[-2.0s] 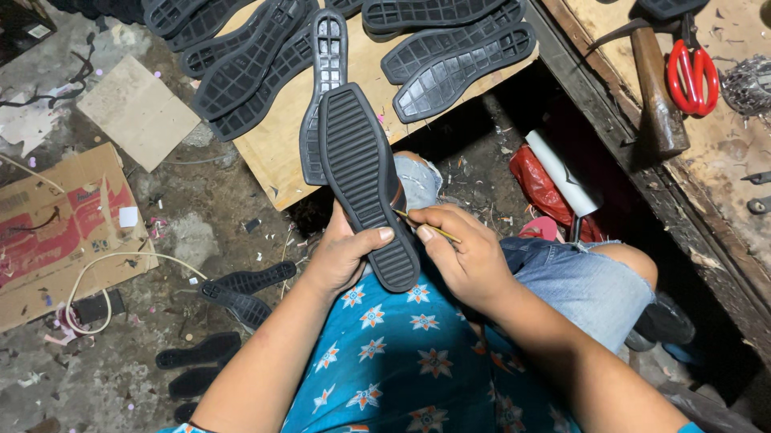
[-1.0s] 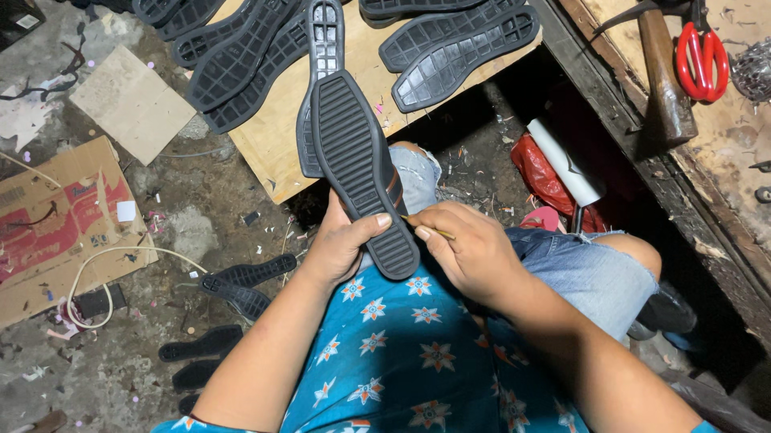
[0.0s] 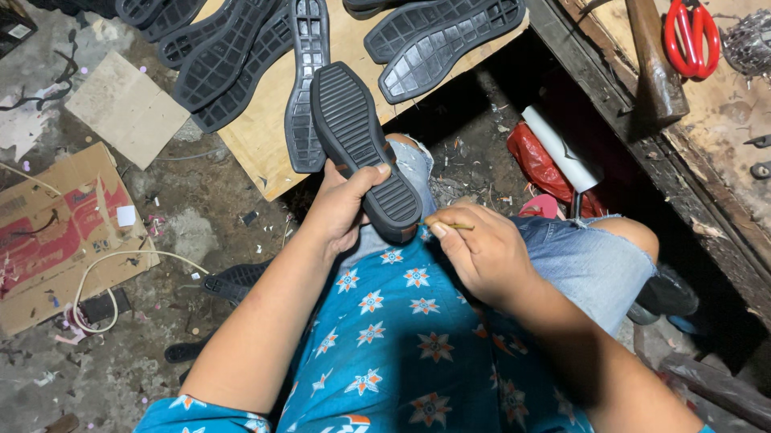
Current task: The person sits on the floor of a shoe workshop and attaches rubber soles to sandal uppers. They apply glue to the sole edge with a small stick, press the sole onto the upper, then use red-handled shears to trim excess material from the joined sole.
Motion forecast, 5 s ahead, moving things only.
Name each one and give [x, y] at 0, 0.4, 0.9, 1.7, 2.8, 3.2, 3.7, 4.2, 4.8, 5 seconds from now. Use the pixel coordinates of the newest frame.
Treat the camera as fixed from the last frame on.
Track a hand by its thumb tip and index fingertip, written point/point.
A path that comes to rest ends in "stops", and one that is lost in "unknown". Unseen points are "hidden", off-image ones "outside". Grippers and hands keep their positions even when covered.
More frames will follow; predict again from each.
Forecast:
black sandal with ribbed sole and brown stripes: [364, 152] [366, 150] [373, 151] [379, 148] [375, 148] [379, 150] [386, 147] [350, 171] [421, 199] [420, 209]
thin yellow glue stick: [447, 224] [448, 229] [442, 240] [444, 242] [445, 238] [450, 230] [417, 223] hidden hidden hidden
left hand: [384, 169]/[367, 146] [386, 172]/[361, 143] [399, 176]/[364, 145] [409, 172]/[367, 136] [406, 174]/[366, 146] [419, 191]/[368, 147] [424, 195]/[366, 149] [363, 215]/[363, 166] [419, 265]/[396, 169] [415, 273]/[397, 173]
right hand: [439, 229]/[435, 223] [440, 233]/[436, 227] [434, 244]/[431, 234] [432, 247]/[431, 235] [437, 239]/[432, 226] [442, 233]/[438, 218] [412, 229]/[406, 214] [453, 208]/[436, 200] [463, 175]/[483, 116] [460, 198]/[480, 136]

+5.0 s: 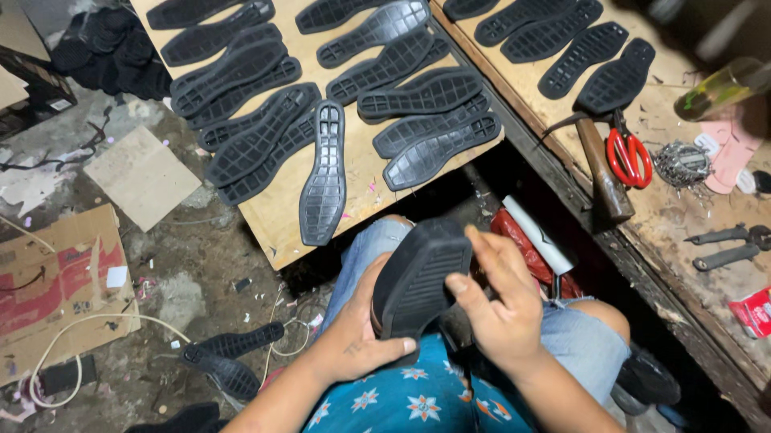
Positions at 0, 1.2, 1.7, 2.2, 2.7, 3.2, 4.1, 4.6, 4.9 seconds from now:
black sandal with ribbed sole and brown stripes: [418, 289] [407, 297] [419, 300] [420, 299] [411, 301] [384, 298] [345, 287] stops
thin yellow glue stick: hidden hidden [522, 302] [486, 293] [490, 298] [451, 300] [392, 315] [385, 308] [391, 289]
left hand: [411, 348]/[398, 255] [428, 285]/[422, 240] [441, 291]/[432, 254] [442, 294]/[432, 254] [425, 289]/[414, 254] [388, 282]/[380, 249] [320, 256]/[320, 234] [310, 252]/[310, 235] [318, 255]/[316, 236]
right hand: [453, 280]/[469, 231] [432, 294]/[430, 246] [526, 316]/[524, 289] [484, 300]/[481, 282] [481, 300]/[485, 285] [447, 320]/[456, 299] [397, 354]/[388, 324] [389, 335]/[390, 313] [362, 314]/[377, 259]

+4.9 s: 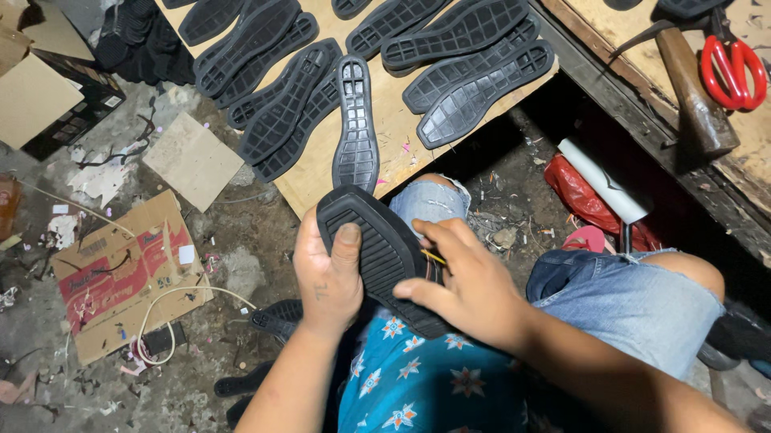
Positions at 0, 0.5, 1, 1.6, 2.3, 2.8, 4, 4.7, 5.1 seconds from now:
black sandal with ribbed sole and brown stripes: [382, 259] [407, 241] [399, 221] [380, 243] [369, 250] [367, 247] [373, 248] [373, 265] [373, 266]
thin yellow glue stick: [435, 257] [456, 232] [469, 262] [456, 279] [401, 265] [414, 286] hidden [430, 293] [440, 286]
left hand: [353, 227]/[351, 206] [430, 273]/[401, 208] [414, 219]/[381, 188] [387, 248]/[381, 214] [384, 265]/[380, 227] [385, 268]/[380, 225] [390, 266]/[385, 229] [362, 262]/[336, 225] [368, 260]/[338, 221]
right hand: [405, 285]/[418, 225] [416, 253]/[425, 215] [443, 309]/[462, 244] [445, 301]/[446, 272] [412, 303]/[396, 275] [424, 325]/[411, 301] [427, 296]/[428, 278] [420, 319]/[428, 286] [421, 308]/[415, 279]

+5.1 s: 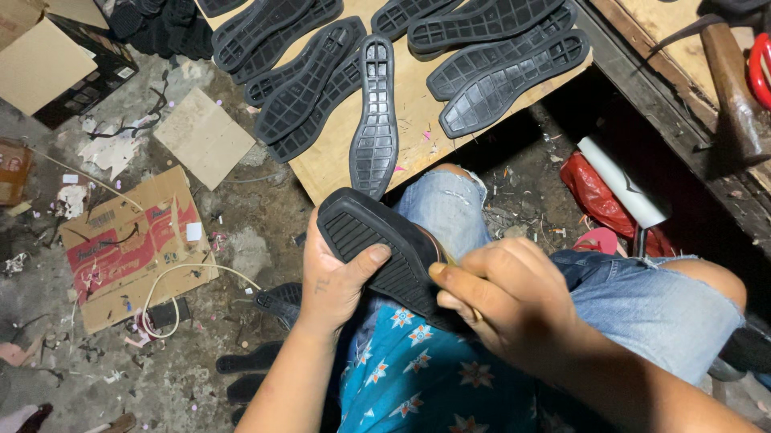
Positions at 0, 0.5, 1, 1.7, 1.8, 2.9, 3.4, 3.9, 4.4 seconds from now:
black sandal with ribbed sole and brown stripes: [390, 255] [388, 254] [391, 254] [496, 236] [519, 247] [561, 257] [549, 256] [542, 243] [544, 247]
thin yellow glue stick: [460, 279] [418, 254] hidden hidden hidden hidden [599, 249] hidden hidden
left hand: [386, 248]/[357, 207] [387, 250]/[357, 208] [390, 247]/[360, 203] [502, 338]/[460, 230] [494, 342]/[465, 246] [499, 256]/[534, 211] [494, 259]/[525, 211] [491, 220]/[505, 189] [487, 232]/[498, 206]
right hand: [439, 300]/[436, 271] [430, 291]/[423, 270] [458, 294]/[459, 287] [511, 181]/[530, 172] [553, 188]/[565, 187] [622, 284]/[631, 255] [575, 301]/[592, 255] [583, 287]/[588, 243] [581, 291]/[588, 245]

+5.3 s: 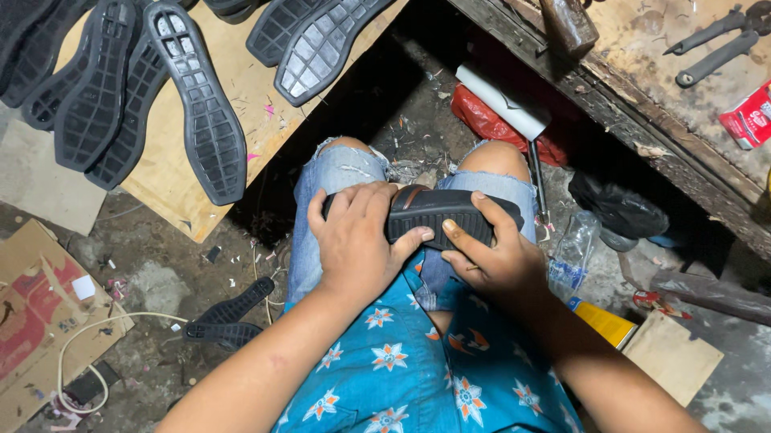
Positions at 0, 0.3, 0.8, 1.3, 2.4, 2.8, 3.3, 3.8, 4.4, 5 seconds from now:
black sandal with ribbed sole and brown stripes: [422, 218] [421, 219] [418, 216] [416, 216] [425, 227] [435, 223] [432, 221] [435, 228] [433, 226] [417, 228]
thin yellow glue stick: hidden [479, 255] [439, 222] [447, 227] [529, 231] [543, 241] [551, 243] [560, 247] [486, 230] [529, 248]
left hand: [431, 235]/[398, 189] [433, 238]/[399, 194] [425, 237]/[396, 192] [427, 236]/[396, 192] [448, 245]/[443, 189] [480, 249]/[469, 188] [481, 247]/[474, 189] [479, 252]/[442, 186] [470, 247]/[440, 184] [460, 253]/[440, 195]
right hand: [446, 261]/[448, 234] [493, 251]/[479, 235] [442, 227]/[434, 217] [440, 228]/[440, 220] [499, 236]/[515, 210] [498, 266]/[525, 210] [496, 265]/[523, 215] [562, 248]/[544, 226] [487, 241]/[486, 226] [501, 249]/[508, 211]

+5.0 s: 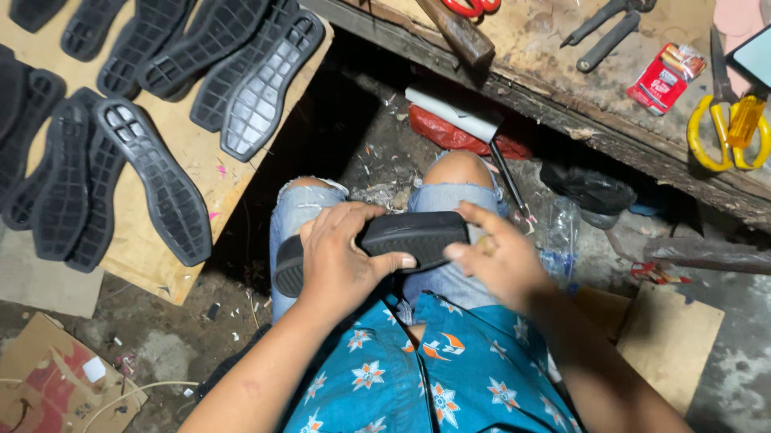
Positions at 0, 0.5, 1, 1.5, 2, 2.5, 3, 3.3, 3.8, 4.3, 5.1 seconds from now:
black sandal with ribbed sole and brown stripes: [373, 248] [327, 242] [319, 244] [354, 271] [372, 283] [359, 286] [359, 285] [356, 285] stops
thin yellow glue stick: [485, 244] [404, 179] [396, 173] hidden hidden hidden [376, 294] [382, 290] [424, 272] [437, 264] [442, 265]
left hand: [413, 263]/[382, 213] [324, 230]/[313, 186] [314, 229]/[311, 190] [350, 302]/[331, 251] [375, 319]/[347, 259] [409, 297]/[371, 255] [399, 288]/[370, 254] [402, 288]/[368, 253] [409, 290]/[366, 251] [408, 290]/[368, 255] [396, 288]/[360, 259]
right hand: [458, 250]/[460, 213] [385, 193]/[371, 154] [367, 190]/[359, 156] [420, 281]/[414, 247] [429, 282]/[433, 235] [484, 257]/[467, 237] [398, 307]/[399, 297] [399, 311]/[404, 296] [444, 297]/[447, 284] [449, 297]/[462, 281] [454, 297]/[461, 288]

